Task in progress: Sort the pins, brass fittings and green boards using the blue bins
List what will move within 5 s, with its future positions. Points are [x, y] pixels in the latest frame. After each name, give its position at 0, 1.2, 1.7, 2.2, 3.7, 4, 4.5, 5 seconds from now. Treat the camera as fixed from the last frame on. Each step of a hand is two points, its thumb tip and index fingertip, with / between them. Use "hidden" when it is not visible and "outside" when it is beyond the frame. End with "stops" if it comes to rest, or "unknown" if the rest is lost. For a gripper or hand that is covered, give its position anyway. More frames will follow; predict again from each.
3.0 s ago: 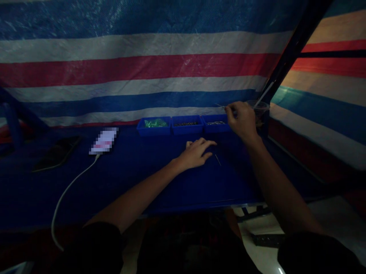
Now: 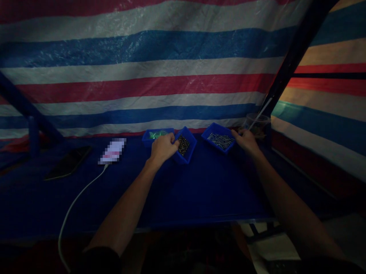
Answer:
blue plastic bin: [184, 145] [189, 146] [186, 137] [188, 135] [181, 121] [197, 131] [198, 136] [190, 134]
blue plastic bin: [219, 138] [219, 140] [220, 137] [222, 133] [217, 131] [231, 118] [228, 127] [219, 131]
pile of brass fittings: [183, 145] [191, 149] [191, 154] [190, 161] stops
pile of silver pins: [220, 140] [218, 145] [219, 147] [221, 159] stops
left hand: [178, 141]/[175, 144] [186, 155]/[180, 137] [184, 153]/[177, 133] [185, 152]/[179, 131] [181, 133]/[170, 119] [188, 127]/[187, 120] [197, 128]/[200, 126] [191, 126]/[192, 123]
right hand: [232, 131]/[236, 138] [224, 140]/[226, 130] [227, 141]/[228, 126] [231, 136]/[230, 126] [233, 138]/[231, 125] [243, 129]/[254, 115] [241, 126]/[246, 117] [225, 124]/[229, 118]

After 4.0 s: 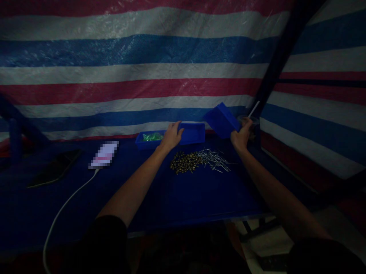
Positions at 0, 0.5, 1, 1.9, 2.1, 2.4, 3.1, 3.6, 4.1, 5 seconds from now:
blue plastic bin: [150, 140] [150, 140] [150, 140] [150, 140] [150, 140] [150, 140] [149, 138] [165, 136] [175, 141] [147, 130]
blue plastic bin: [190, 133] [192, 137] [184, 134] [183, 139] stops
blue plastic bin: [222, 120] [220, 128] [212, 133] [214, 135] stops
bagged green boards: [152, 137] [152, 137] [152, 137] [152, 137] [152, 137] [151, 137] [148, 138] [173, 146] [183, 142] [195, 137]
left hand: [181, 129]/[180, 122] [190, 130]/[193, 128] [185, 128]/[186, 125] [161, 128]/[160, 122] [144, 136]/[141, 127] unknown
right hand: [234, 131]/[243, 117] [232, 128]/[237, 119] [217, 126]/[221, 120] [192, 139]/[192, 131] [177, 144]/[175, 135] [169, 155]/[168, 147] [191, 139]/[193, 136] [188, 131]/[178, 134] [178, 142]/[183, 139] [197, 133]/[204, 128]

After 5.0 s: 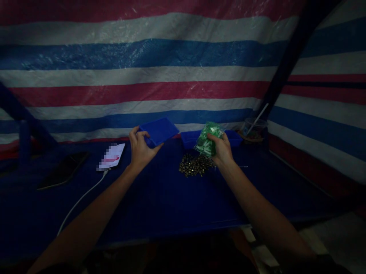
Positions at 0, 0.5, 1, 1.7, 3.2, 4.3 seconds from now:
blue plastic bin: [158, 132] [162, 141] stops
bagged green boards: [208, 139] [217, 135] [197, 157] [199, 159] stops
left hand: [162, 144]/[149, 135] [160, 150]/[147, 136] [190, 161]/[183, 147] [190, 164]/[193, 157] [182, 168]/[183, 168] [177, 154]/[176, 147]
right hand: [208, 135]/[214, 130] [213, 135]/[215, 126] [200, 164]/[191, 151] [202, 171]/[196, 152] [205, 161]/[201, 155] [213, 139]/[211, 140]

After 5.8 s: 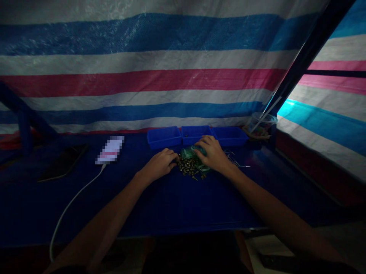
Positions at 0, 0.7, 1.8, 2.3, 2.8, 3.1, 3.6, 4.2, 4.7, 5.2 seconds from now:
bagged green boards: [194, 156] [212, 152] stops
left hand: [177, 163]/[179, 162] [185, 156]/[182, 154] [178, 158]/[179, 155] [179, 158]/[177, 157] [178, 162]/[178, 162] [183, 156]/[185, 160] [179, 168]/[183, 166] [183, 155]/[180, 159] [184, 161]/[181, 162] [182, 159]/[181, 154]
right hand: [197, 149]/[195, 145] [189, 159]/[186, 158] [183, 161]/[182, 158] [201, 138]/[200, 141] [195, 151]/[196, 145] [186, 158]/[185, 156] [206, 121]/[208, 123] [186, 161]/[187, 159] [213, 137]/[208, 137] [191, 154]/[190, 150]

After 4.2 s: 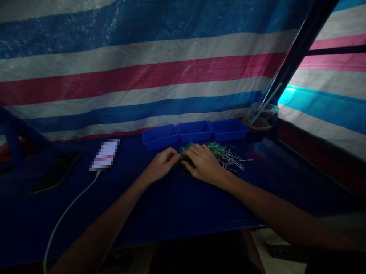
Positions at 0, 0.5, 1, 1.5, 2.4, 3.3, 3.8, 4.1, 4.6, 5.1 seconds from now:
left hand: [180, 155]/[177, 159] [181, 161]/[178, 162] [180, 159]/[178, 154] [180, 161]/[177, 161] [181, 162]/[182, 162] [179, 163]/[182, 160] [181, 158]/[181, 159] [179, 156]/[180, 160] [180, 161]/[182, 161] [177, 154]/[178, 161]
right hand: [183, 162]/[185, 159] [210, 134]/[204, 135] [188, 154]/[188, 149] [193, 143]/[193, 146] [186, 152]/[184, 150] [215, 109]/[211, 107] [185, 160]/[185, 158] [189, 148]/[191, 153] [205, 126]/[201, 123] [180, 157]/[184, 161]

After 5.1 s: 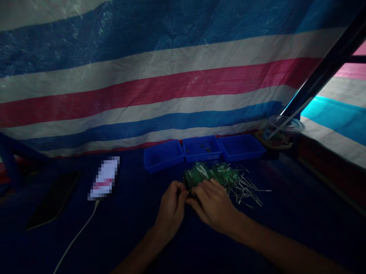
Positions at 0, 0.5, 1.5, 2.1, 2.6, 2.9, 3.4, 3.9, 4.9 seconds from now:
left hand: [184, 188]/[185, 195] [190, 193]/[191, 206] [187, 174]/[187, 173] [185, 175]/[183, 175] [173, 179]/[178, 178] [182, 180]/[183, 178] [182, 176]/[184, 183] [184, 183]/[185, 183] [179, 181]/[182, 178]
right hand: [188, 197]/[193, 198] [193, 199]/[193, 206] [199, 166]/[192, 153] [190, 178]/[189, 181] [237, 139]/[234, 132] [205, 156]/[200, 156] [189, 181]/[188, 180] [215, 139]/[217, 131] [236, 169]/[242, 161]

